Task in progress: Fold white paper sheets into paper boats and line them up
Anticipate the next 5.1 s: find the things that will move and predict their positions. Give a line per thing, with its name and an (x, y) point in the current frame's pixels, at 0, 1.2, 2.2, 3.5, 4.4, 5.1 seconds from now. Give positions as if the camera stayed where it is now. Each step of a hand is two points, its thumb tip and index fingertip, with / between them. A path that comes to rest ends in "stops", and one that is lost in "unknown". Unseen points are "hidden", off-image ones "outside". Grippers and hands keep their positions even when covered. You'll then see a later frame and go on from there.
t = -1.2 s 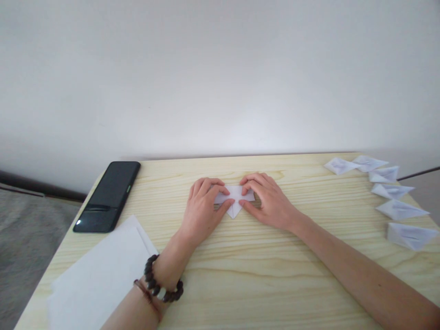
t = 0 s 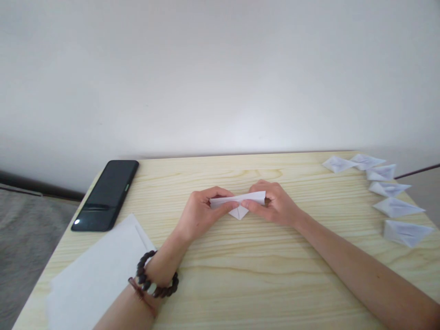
partly folded white paper: (239, 204) (243, 199) (239, 203) (229, 179) (233, 184) (232, 183)
left hand: (238, 204)/(235, 200) (228, 193)/(229, 215) (228, 191)/(222, 218) (219, 189)/(221, 185) (223, 189)/(224, 187) (219, 188)/(224, 183)
right hand: (243, 203)/(258, 211) (255, 187)/(268, 215) (251, 193)/(262, 212) (247, 185)/(244, 185) (248, 184)/(238, 179) (245, 186)/(240, 181)

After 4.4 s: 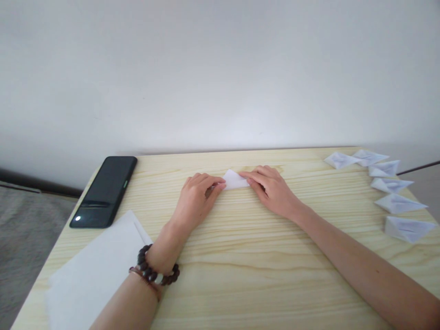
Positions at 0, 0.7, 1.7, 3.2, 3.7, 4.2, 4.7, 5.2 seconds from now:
partly folded white paper: (233, 181) (232, 179) (232, 183) (234, 182) (235, 183) (244, 190) (252, 208) (254, 212)
left hand: (223, 185)/(224, 184) (219, 184)/(224, 179) (220, 184)/(222, 182) (216, 205)/(225, 190) (232, 191)/(236, 186) (241, 199)/(244, 192) (252, 207)/(250, 208) (243, 206)/(233, 221)
right hand: (248, 180)/(238, 175) (245, 182)/(240, 177) (246, 183)/(242, 182) (267, 196)/(247, 191) (250, 197)/(244, 189) (257, 194)/(250, 191) (260, 205)/(256, 209) (262, 204)/(261, 210)

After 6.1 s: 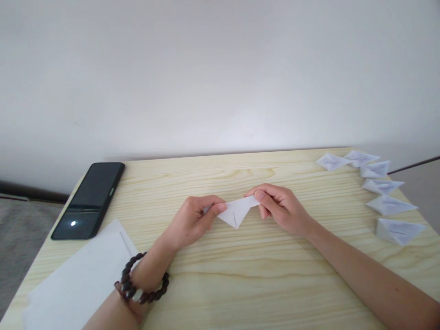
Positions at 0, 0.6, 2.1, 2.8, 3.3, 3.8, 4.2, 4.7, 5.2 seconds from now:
partly folded white paper: (235, 211) (236, 218) (247, 224) (245, 213) (235, 208) (225, 203) (226, 203) (233, 202) (234, 201)
left hand: (226, 206)/(226, 217) (229, 214)/(228, 226) (224, 218)/(215, 231) (227, 213)/(237, 210) (233, 212)/(232, 214) (223, 205)/(218, 215) (226, 207)/(223, 212) (223, 202)/(228, 204) (222, 203)/(233, 201)
right hand: (255, 194)/(245, 199) (246, 211)/(250, 215) (249, 212)/(252, 220) (249, 203)/(246, 196) (246, 212)/(244, 216) (255, 201)/(263, 222) (250, 205)/(250, 200) (250, 210)/(250, 210) (251, 211)/(250, 210)

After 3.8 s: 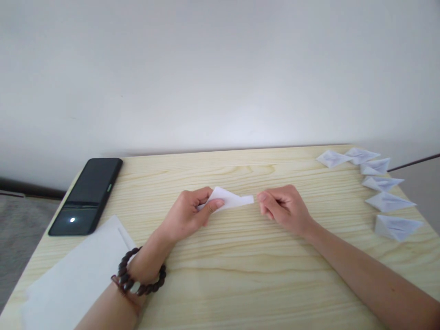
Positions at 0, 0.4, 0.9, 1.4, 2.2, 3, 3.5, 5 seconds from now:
partly folded white paper: (224, 199) (225, 199) (233, 199) (234, 197) (233, 193) (234, 195) (238, 195) (234, 193)
left hand: (223, 201)/(218, 212) (225, 203)/(222, 209) (223, 198)/(228, 200) (221, 199)/(233, 197) (218, 199)/(232, 198) (224, 206)/(237, 196) (227, 206)/(240, 201) (226, 199)/(230, 186)
right hand: (255, 197)/(262, 218) (249, 202)/(250, 197) (250, 207)/(250, 206) (250, 208)/(249, 207) (255, 191)/(257, 188) (254, 198)/(244, 191) (251, 201)/(245, 200) (252, 197)/(251, 198)

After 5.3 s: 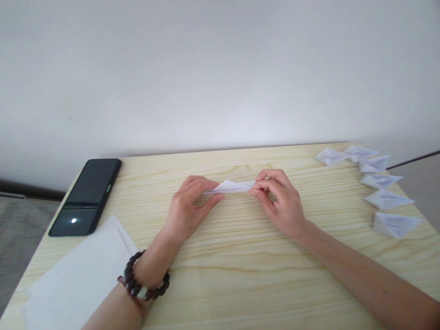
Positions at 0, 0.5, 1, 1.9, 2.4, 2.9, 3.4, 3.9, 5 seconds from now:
partly folded white paper: (231, 187) (233, 191) (238, 194) (236, 194) (236, 196) (238, 192) (238, 183) (237, 184) (234, 180)
left hand: (221, 196)/(219, 189) (222, 196)/(224, 195) (225, 200)/(233, 199) (226, 200)/(230, 200) (225, 199)/(230, 200) (223, 197)/(230, 195) (216, 189)/(221, 187) stops
right hand: (256, 190)/(254, 192) (248, 197)/(246, 194) (246, 199)/(239, 189) (249, 200)/(241, 200) (251, 201)/(241, 202) (253, 197)/(244, 198) (255, 188)/(262, 184) (255, 191)/(255, 188) (257, 188)/(256, 185)

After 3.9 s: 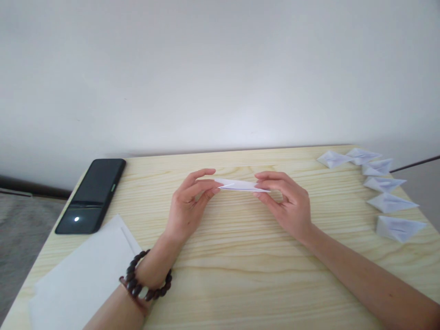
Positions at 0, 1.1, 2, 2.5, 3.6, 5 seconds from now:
partly folded white paper: (239, 185) (236, 181) (237, 184) (236, 187) (234, 204) (233, 223)
left hand: (217, 189)/(222, 186) (216, 188)/(221, 186) (220, 189)/(216, 186) (218, 190)/(216, 173) (238, 208)/(237, 214) (241, 213)/(240, 220)
right hand: (257, 192)/(257, 190) (259, 189)/(258, 187) (260, 191)/(258, 193) (258, 192)/(261, 182) (247, 203)/(248, 201) (248, 219)/(257, 228)

